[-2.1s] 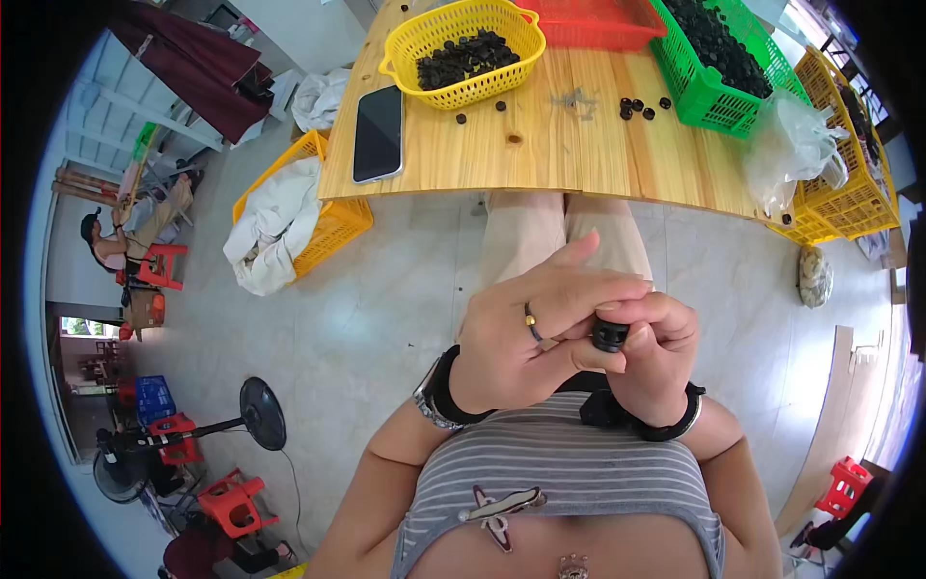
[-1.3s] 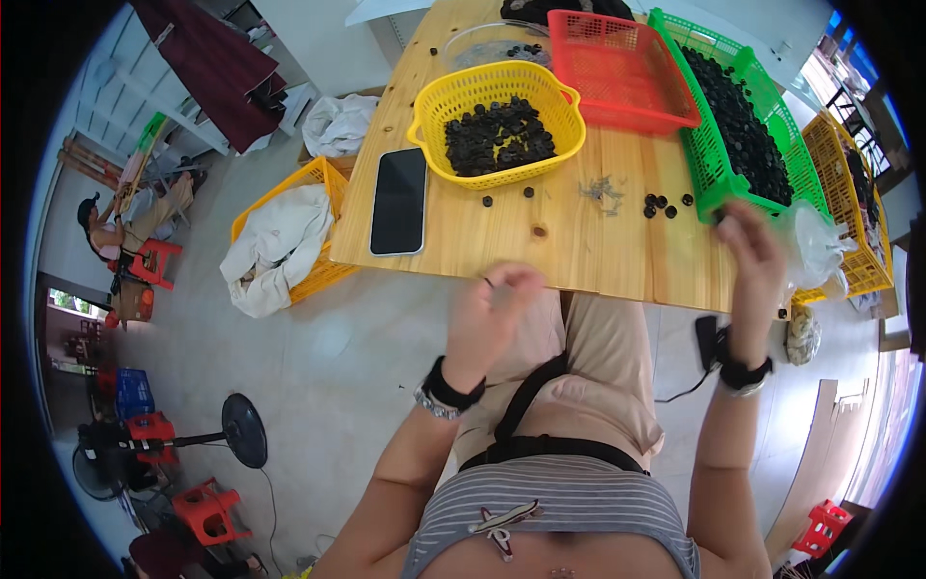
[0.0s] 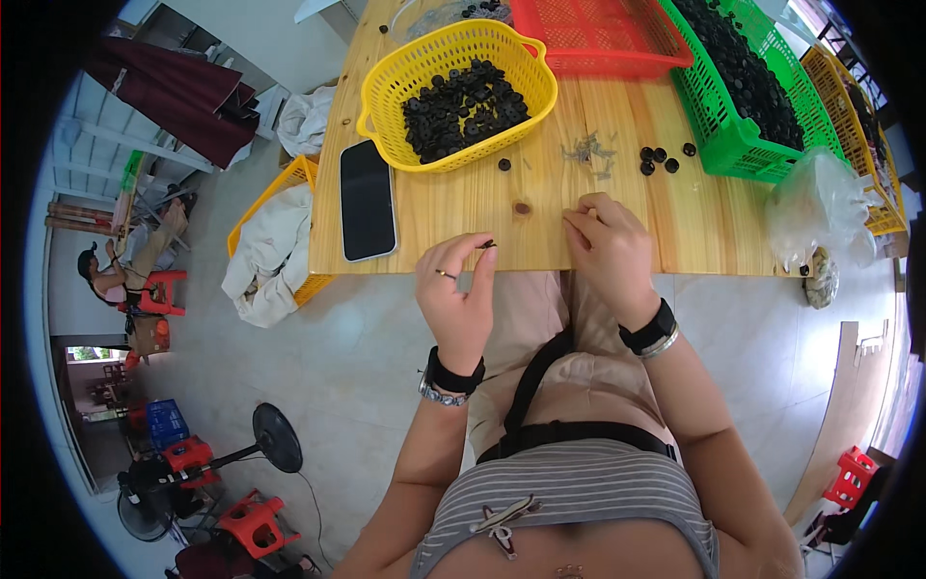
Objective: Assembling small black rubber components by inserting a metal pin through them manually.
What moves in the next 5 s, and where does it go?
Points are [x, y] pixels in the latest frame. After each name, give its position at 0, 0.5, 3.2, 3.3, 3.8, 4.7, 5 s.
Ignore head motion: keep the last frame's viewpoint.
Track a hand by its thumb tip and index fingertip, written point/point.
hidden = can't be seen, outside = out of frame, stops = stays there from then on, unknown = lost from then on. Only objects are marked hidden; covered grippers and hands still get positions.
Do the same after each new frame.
small black plunger piece: [488, 243] [513, 271] [594, 253] [595, 253] [597, 252] [641, 261] [642, 271]
small black round cap: [647, 168] [647, 168] [646, 168] [646, 170] [636, 247] [645, 269] [646, 271]
left hand: [485, 251]/[483, 240] [511, 277]/[512, 258] [581, 271]/[579, 258] [581, 270]/[579, 258] [582, 276]/[578, 254] [619, 293]/[632, 262] unknown
right hand: [575, 224]/[575, 221] [589, 221]/[594, 214] [653, 187]/[655, 174] [653, 187]/[654, 175] [632, 258]/[641, 233] [659, 265]/[631, 252] [661, 268]/[635, 252]

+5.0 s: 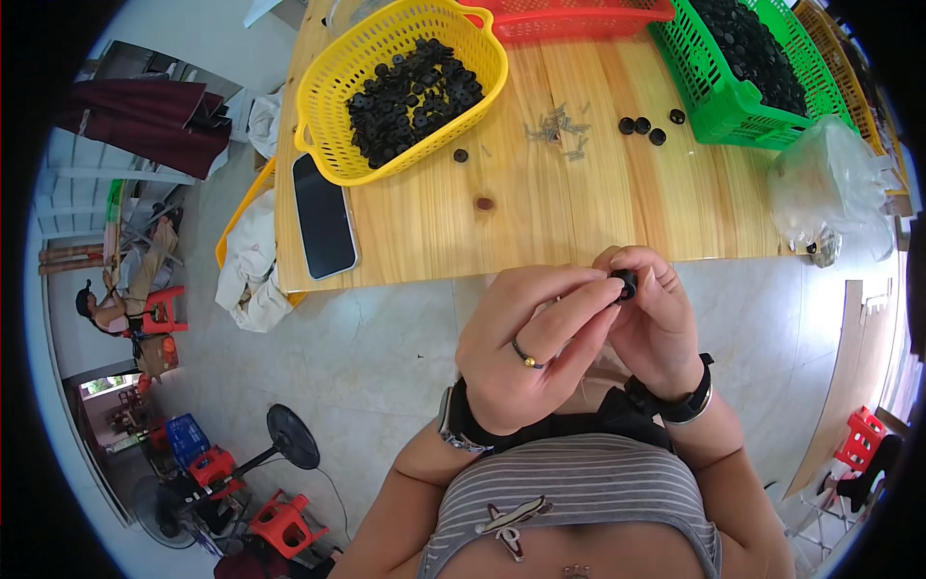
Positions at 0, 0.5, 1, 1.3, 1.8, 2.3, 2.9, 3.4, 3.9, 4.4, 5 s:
small black plunger piece: [613, 294] [615, 305] [603, 315] [597, 316] [595, 325] [589, 323] [587, 327] [576, 336] [560, 330] [575, 336] [583, 338]
small black round cap: [624, 284] [622, 294] [615, 300] [606, 304] [604, 315] [596, 316] [594, 322] [582, 331] [567, 322] [584, 325] [592, 328]
right hand: [646, 271]/[613, 253] [645, 283]/[611, 267] [639, 284]/[604, 276] [633, 287]/[603, 276] [629, 314]/[605, 293] [616, 320]/[592, 294] [624, 329]/[592, 310] [608, 335]/[581, 313] [579, 338]/[568, 295] [588, 345]/[586, 310] [590, 342]/[595, 302]

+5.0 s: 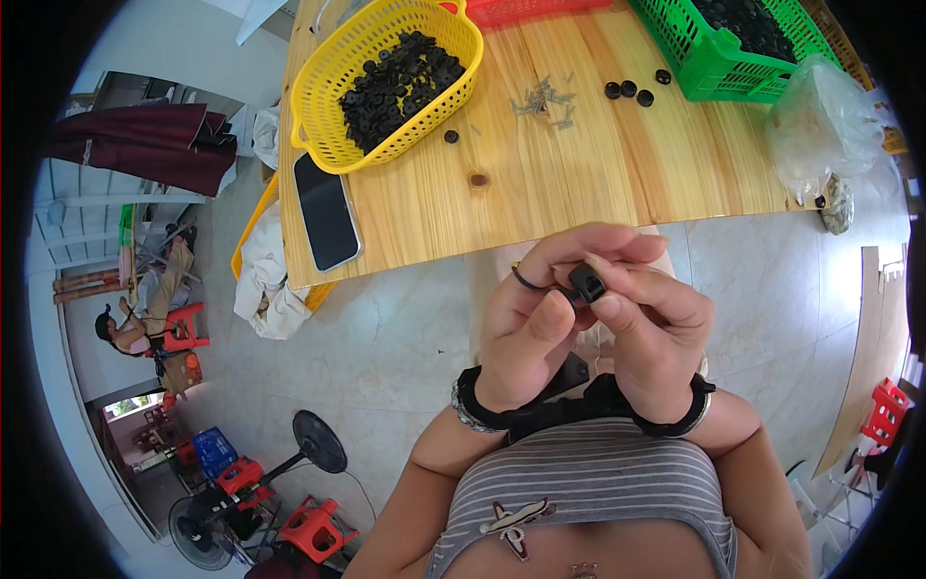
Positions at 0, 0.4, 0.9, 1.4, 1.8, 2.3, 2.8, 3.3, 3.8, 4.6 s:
small black plunger piece: [577, 294] [576, 294] [582, 298] [591, 286] [585, 292] [579, 306] [573, 328] [667, 221] hidden hidden
small black round cap: [586, 282] [585, 284] [589, 288] [596, 279] [593, 285] [585, 299] [577, 325] [668, 217] hidden hidden
left hand: [550, 303]/[612, 233] [553, 305]/[611, 256] [560, 308]/[616, 261] [579, 325]/[569, 290] [573, 320]/[584, 235] [570, 336]/[601, 272] [574, 359]/[587, 304] [569, 302]/[560, 210] [497, 257]/[520, 247] [518, 204]/[540, 201]
right hand: [588, 301]/[588, 257] [586, 306]/[585, 274] [593, 306]/[594, 273] [596, 303]/[596, 260] [590, 303]/[591, 260] [589, 314]/[588, 285] [600, 343]/[586, 316] [697, 209]/[690, 192] [735, 234]/[731, 210] [735, 449]/[729, 457]

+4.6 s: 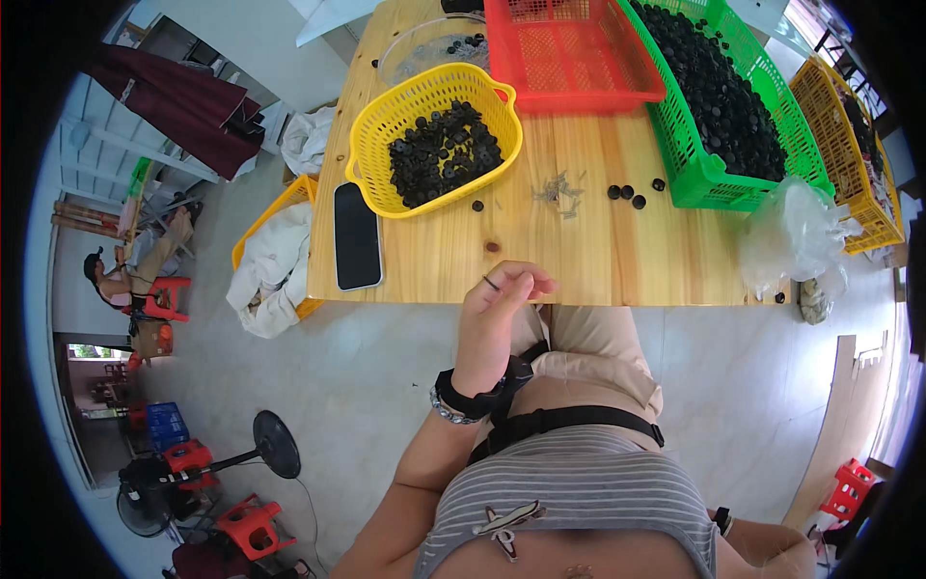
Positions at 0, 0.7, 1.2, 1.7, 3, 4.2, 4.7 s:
small black plunger piece: [477, 206] [477, 206] [477, 206] [476, 232] [461, 282] [474, 277] [473, 281]
left hand: [524, 277]/[540, 277] [460, 268]/[470, 264] [490, 238]/[478, 203] [487, 240]/[483, 222] [472, 282]/[463, 268] [481, 277]/[476, 264] [481, 282]/[478, 268]
right hand: [678, 507]/[672, 514] [684, 518]/[675, 529] [708, 419]/[696, 432] [531, 262]/[528, 215] [534, 267]/[533, 267] [567, 341]/[565, 342] [568, 340]/[568, 335]

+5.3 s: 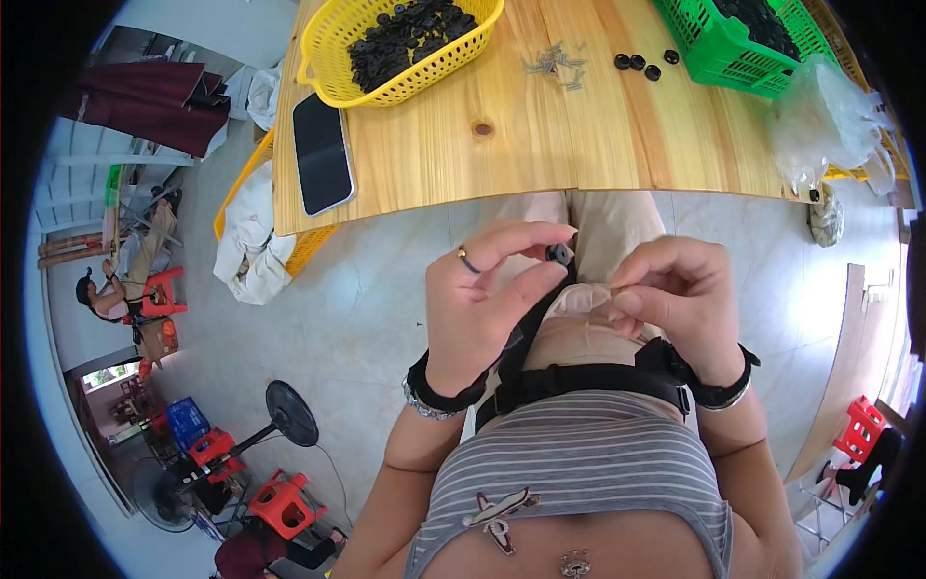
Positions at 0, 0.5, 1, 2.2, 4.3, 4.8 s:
small black plunger piece: [557, 255] [585, 293] [586, 286] [560, 222] [620, 273] [613, 270]
small black round cap: [653, 72] [653, 72] [653, 72] hidden [634, 258] [627, 255]
small metal spring pin: [606, 291] [612, 300] [600, 287] [574, 218] hidden hidden
left hand: [558, 273]/[556, 231] [586, 320]/[561, 271] [585, 314]/[573, 267] [559, 238]/[544, 207] [627, 304]/[610, 254] [606, 297]/[594, 258]
right hand: [624, 297]/[621, 285] [630, 299]/[631, 282] [614, 286]/[616, 274] [660, 115]/[659, 102] [638, 308]/[630, 245] [655, 267]/[625, 238]

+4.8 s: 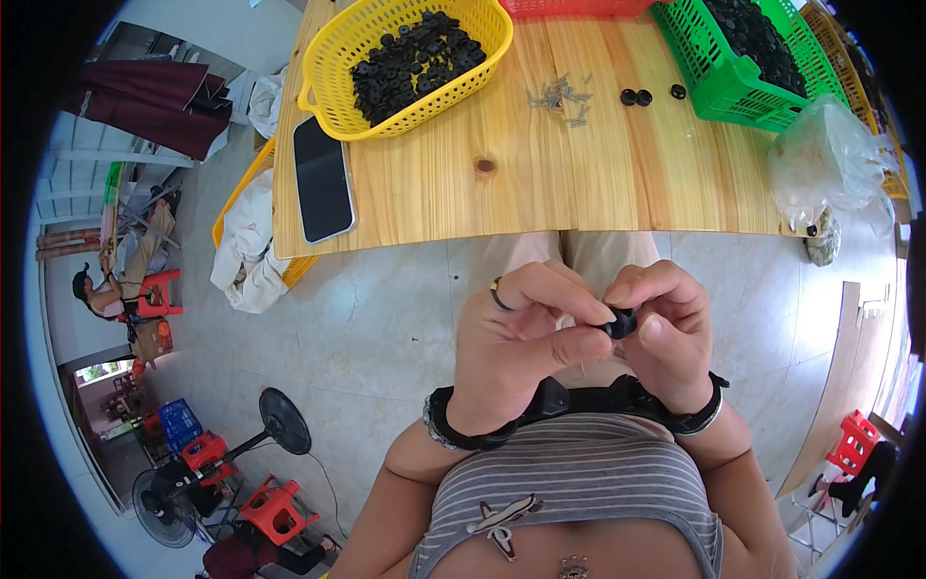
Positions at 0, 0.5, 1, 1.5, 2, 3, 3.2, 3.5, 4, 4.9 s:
yellow basket of black parts: [408, 61] [408, 61] [408, 61] [408, 61] [408, 61] [435, 107] [442, 136] [453, 136] [462, 125] [454, 126]
small black plunger piece: [608, 327] [611, 326] [600, 334] [617, 332] [727, 156] hidden hidden hidden hidden hidden
small black round cap: [621, 321] [620, 326] [608, 338] [627, 335] [731, 154] hidden hidden hidden hidden hidden
left hand: [599, 352]/[590, 316] [604, 348]/[595, 295] [601, 349]/[649, 278] [638, 357]/[653, 307] [586, 272]/[589, 211] [419, 216]/[395, 203] [422, 252]/[395, 238] [432, 253]/[403, 229] [438, 239]/[417, 213] [432, 234]/[404, 209]
right hand: [648, 325]/[620, 295] [634, 348]/[618, 294] [614, 358]/[609, 316] [639, 358]/[612, 306] [735, 174]/[726, 135] outside outside outside [366, 1]/outside [330, 14]/[325, 22]

